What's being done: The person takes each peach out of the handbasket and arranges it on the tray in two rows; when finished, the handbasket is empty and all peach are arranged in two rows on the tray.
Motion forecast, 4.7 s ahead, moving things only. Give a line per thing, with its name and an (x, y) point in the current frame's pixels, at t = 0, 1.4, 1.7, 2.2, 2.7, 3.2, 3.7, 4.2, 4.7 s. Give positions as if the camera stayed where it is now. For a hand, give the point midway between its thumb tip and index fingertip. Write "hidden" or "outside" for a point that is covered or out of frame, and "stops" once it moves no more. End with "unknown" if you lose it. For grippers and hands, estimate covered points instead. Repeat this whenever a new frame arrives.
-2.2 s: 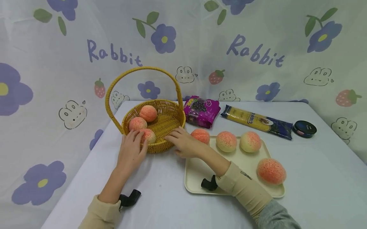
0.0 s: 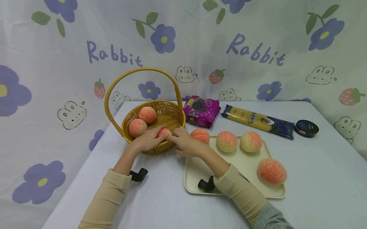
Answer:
pink and yellow peach: (138, 128) (137, 126) (138, 127) (138, 127) (139, 127) (139, 127) (147, 126) (153, 127) (155, 126)
left hand: (163, 130) (144, 129) (143, 128) (143, 126) (144, 127) (144, 127) (147, 125) (151, 123) (152, 121)

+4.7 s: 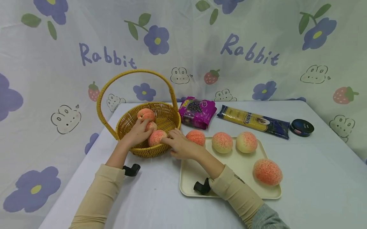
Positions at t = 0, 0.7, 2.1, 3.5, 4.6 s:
left hand: (147, 123) (149, 123) (140, 134) (137, 146) (137, 148)
right hand: (162, 149) (162, 150) (161, 149) (153, 143) (145, 143)

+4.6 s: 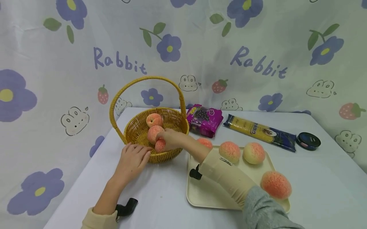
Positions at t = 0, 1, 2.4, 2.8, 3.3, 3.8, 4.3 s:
pink and yellow peach: (162, 144) (162, 144) (163, 137) (164, 137) (169, 135) (177, 133) (186, 136)
right hand: (154, 148) (152, 147) (153, 141) (155, 141) (159, 139) (167, 137) (177, 141)

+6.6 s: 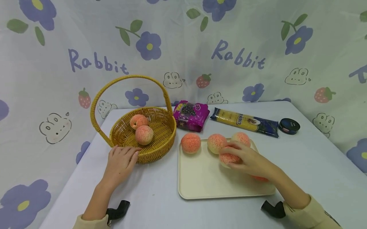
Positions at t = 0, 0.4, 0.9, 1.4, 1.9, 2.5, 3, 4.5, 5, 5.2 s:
pink and yellow peach: (230, 158) (233, 162) stops
right hand: (221, 161) (223, 165) (224, 166) (223, 165) (217, 160) (193, 155) (177, 151) (148, 140) (142, 139) (141, 137)

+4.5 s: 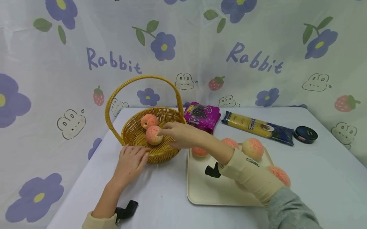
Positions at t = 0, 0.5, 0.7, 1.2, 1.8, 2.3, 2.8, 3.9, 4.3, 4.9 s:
pink and yellow peach: (150, 122) (150, 122) (150, 122) (150, 122) (150, 122) (150, 122) (148, 124) (139, 135) stops
right hand: (159, 141) (154, 139) (152, 137) (148, 137) (146, 141) (144, 142) (146, 144) (147, 142) (147, 141) (149, 144)

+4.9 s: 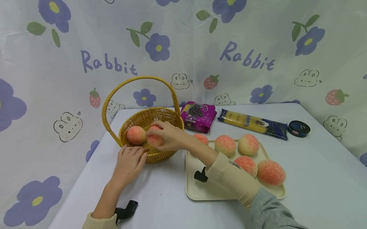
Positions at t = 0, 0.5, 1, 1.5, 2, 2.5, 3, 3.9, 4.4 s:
pink and yellow peach: (156, 136) (165, 139) (177, 140) (191, 145) (202, 148) (210, 150) (215, 154) (220, 166) (220, 166)
right hand: (146, 143) (156, 145) (169, 147) (182, 152) (194, 154) (202, 156) (206, 160) (212, 172) (211, 173)

